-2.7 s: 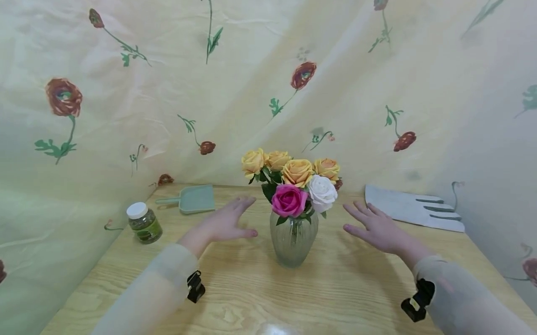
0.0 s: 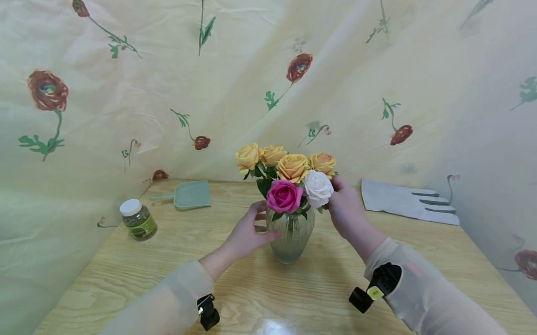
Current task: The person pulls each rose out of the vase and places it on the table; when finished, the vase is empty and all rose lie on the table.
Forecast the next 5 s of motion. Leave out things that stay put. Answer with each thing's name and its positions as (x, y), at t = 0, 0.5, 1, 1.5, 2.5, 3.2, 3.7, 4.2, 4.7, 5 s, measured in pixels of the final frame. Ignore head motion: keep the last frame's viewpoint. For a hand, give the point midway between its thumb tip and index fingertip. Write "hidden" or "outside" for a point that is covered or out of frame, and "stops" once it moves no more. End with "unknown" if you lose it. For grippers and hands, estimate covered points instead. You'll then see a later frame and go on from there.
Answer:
yellow rose: (323, 165) (328, 162) (348, 150) (370, 148) (403, 152) (438, 156) (454, 175) (420, 181) (376, 189) (363, 192)
right hand: (327, 185) (329, 181) (348, 167) (362, 161) (390, 161) (422, 163) (441, 178) (413, 190) (378, 201) (367, 205)

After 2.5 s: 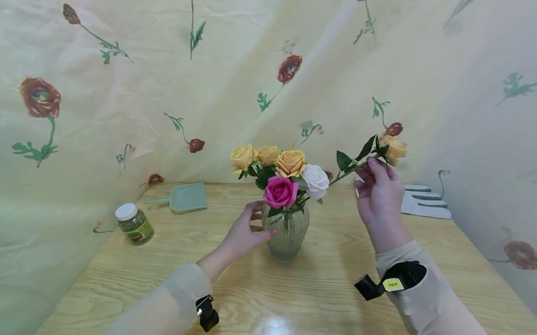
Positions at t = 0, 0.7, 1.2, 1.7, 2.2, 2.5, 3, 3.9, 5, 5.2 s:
yellow rose: (391, 149) (429, 152) (444, 172) (411, 178) (370, 188) (356, 190) (339, 198) (321, 210) (316, 211) (318, 218)
right hand: (379, 158) (410, 159) (429, 173) (403, 185) (370, 197) (360, 202) (345, 209) (332, 220) (336, 224) (339, 222)

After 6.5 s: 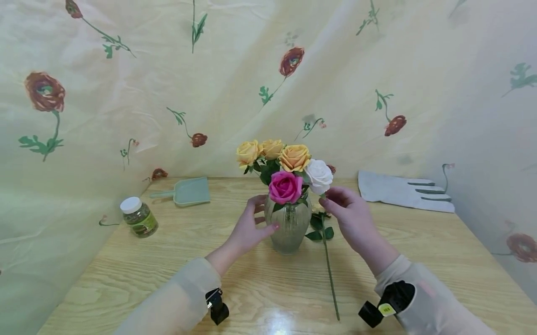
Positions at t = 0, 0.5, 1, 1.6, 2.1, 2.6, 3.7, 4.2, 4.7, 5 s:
white rose: (318, 176) (317, 176) (317, 175) (327, 169) (318, 159) (332, 148) (334, 148) (335, 138) (332, 133) (333, 139)
right hand: (328, 196) (319, 189) (315, 189) (320, 179) (319, 171) (326, 163) (333, 166) (333, 157) (329, 154) (329, 161)

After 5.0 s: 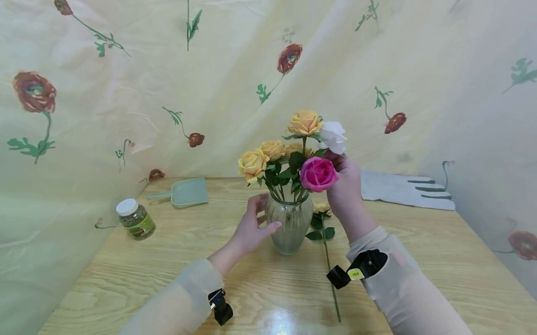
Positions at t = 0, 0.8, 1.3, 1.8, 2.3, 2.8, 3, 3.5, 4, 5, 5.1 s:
white rose: (332, 138) (338, 154) (345, 155) (350, 141) (349, 129) (352, 135) (352, 130) (347, 142) (343, 153) (341, 164) (341, 163)
right hand: (328, 160) (332, 168) (338, 170) (343, 158) (340, 145) (341, 148) (340, 146) (337, 154) (337, 156) (326, 179) (326, 182)

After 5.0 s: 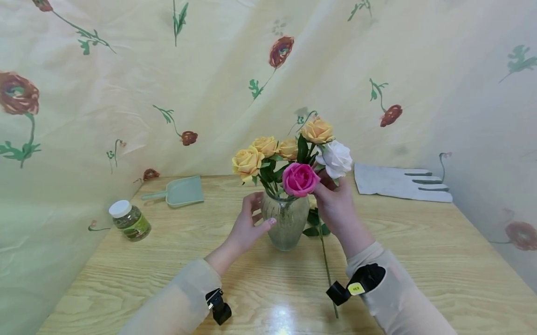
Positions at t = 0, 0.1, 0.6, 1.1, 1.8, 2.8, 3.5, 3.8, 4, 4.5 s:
white rose: (336, 159) (336, 159) (349, 152) (356, 143) (346, 136) (343, 155) (350, 160) (353, 159) (353, 158) (362, 157)
right hand: (320, 175) (321, 179) (327, 173) (336, 164) (333, 165) (318, 175) (310, 182) (309, 177) (309, 174) (314, 176)

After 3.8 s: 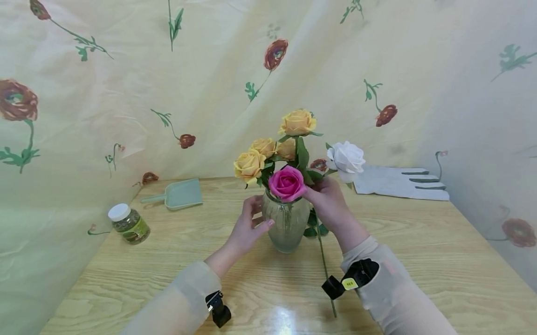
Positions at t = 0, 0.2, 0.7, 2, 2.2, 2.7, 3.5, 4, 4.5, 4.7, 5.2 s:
white rose: (347, 159) (347, 158) (355, 156) (387, 150) (388, 150) (399, 167) (435, 167) (443, 169) (449, 180) (451, 184) (445, 192)
right hand: (304, 178) (304, 174) (308, 176) (329, 165) (331, 166) (341, 168) (374, 160) (391, 160) (404, 165) (408, 167) (403, 178)

